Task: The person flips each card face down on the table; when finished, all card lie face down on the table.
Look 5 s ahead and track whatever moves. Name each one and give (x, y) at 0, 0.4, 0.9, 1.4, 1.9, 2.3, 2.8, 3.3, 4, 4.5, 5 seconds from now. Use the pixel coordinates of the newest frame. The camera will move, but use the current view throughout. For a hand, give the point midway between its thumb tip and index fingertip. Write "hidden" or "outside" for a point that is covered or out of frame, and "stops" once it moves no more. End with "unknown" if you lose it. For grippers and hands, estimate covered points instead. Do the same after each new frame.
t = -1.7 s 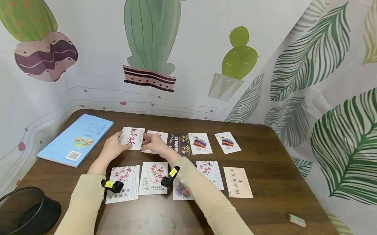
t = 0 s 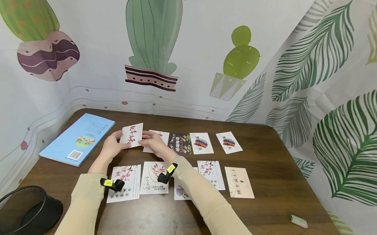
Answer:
white card with red calligraphy and blossoms: (131, 136) (131, 136) (135, 131) (131, 129) (130, 128) (131, 129) (130, 134) (130, 136) (130, 137) stops
left hand: (125, 137) (125, 137) (133, 130) (134, 131) (128, 129) (121, 128) (118, 134) (120, 138) (120, 140) (120, 140) (141, 138)
right hand: (140, 137) (140, 138) (142, 135) (135, 136) (131, 135) (142, 134) (143, 137) (142, 138) (142, 139) (142, 137) (164, 135)

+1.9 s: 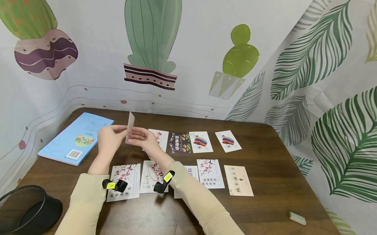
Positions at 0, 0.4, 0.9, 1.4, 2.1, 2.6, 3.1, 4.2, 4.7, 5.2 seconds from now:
white card with red calligraphy and blossoms: (130, 127) (130, 128) (129, 133) (129, 135) (129, 136) stops
left hand: (127, 128) (121, 127) (117, 133) (120, 137) (120, 139) (120, 140) (141, 137) (150, 144) stops
right hand: (131, 134) (142, 133) (142, 136) (142, 137) (141, 138) (142, 136) (164, 134) (166, 144) (169, 139) (162, 136)

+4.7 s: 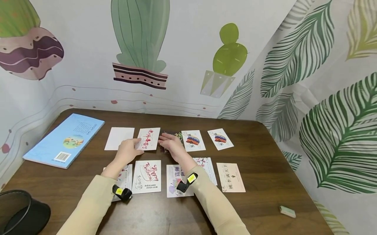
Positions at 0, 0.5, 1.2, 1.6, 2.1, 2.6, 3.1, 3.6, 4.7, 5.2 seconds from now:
cream card with red Chinese lettering: (147, 139) (147, 138) (151, 136) (152, 131) (152, 129) (151, 131) (150, 132) (149, 133) (148, 138) (147, 140)
left hand: (142, 145) (142, 144) (142, 139) (154, 132) (156, 129) (151, 128) (142, 129) (140, 130) (138, 136) (138, 139)
right hand: (161, 138) (154, 136) (154, 138) (155, 134) (152, 133) (153, 135) (162, 130) (160, 133) (159, 137) (158, 138)

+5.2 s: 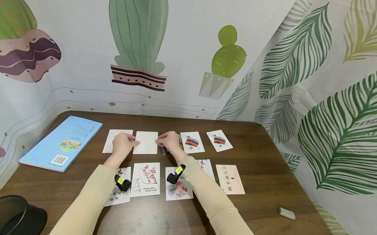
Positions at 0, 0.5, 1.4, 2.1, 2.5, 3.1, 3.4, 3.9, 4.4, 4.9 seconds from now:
dark floral card with white back: (170, 144) (170, 144) (172, 145) (173, 144) (171, 144) (171, 142) (171, 142) (171, 141) (177, 133) (174, 132)
left hand: (137, 141) (139, 137) (165, 141) (165, 142) stops
right hand: (157, 140) (162, 136) (183, 143) (180, 143) (180, 143) (180, 136) (177, 138) (175, 140) (180, 134) (177, 134)

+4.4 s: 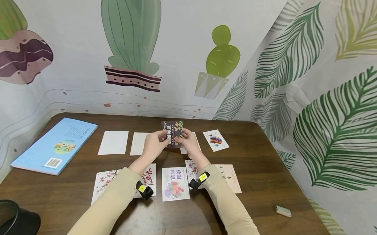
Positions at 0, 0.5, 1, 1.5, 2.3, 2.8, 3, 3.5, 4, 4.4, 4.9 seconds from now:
dark floral card with white back: (173, 133) (169, 132) (168, 133) (167, 135) (170, 139) (168, 141) (168, 143) (167, 144) stops
left hand: (169, 135) (174, 133) (173, 133) (169, 135) (162, 137) (159, 140) stops
right hand: (176, 134) (173, 135) (168, 136) (167, 140) (179, 137) (178, 140) (178, 141) (178, 143) (177, 144) (178, 144) (183, 138)

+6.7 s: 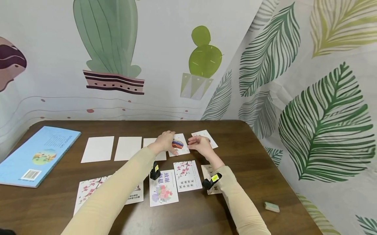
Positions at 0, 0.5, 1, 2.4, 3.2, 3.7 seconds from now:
white card with colorful book stack picture: (178, 145) (178, 145) (179, 143) (181, 135) stops
left hand: (177, 143) (177, 143) (179, 141) (185, 136) (184, 132) (183, 132)
right hand: (188, 144) (189, 143) (188, 139) (188, 136) (183, 135) (180, 136)

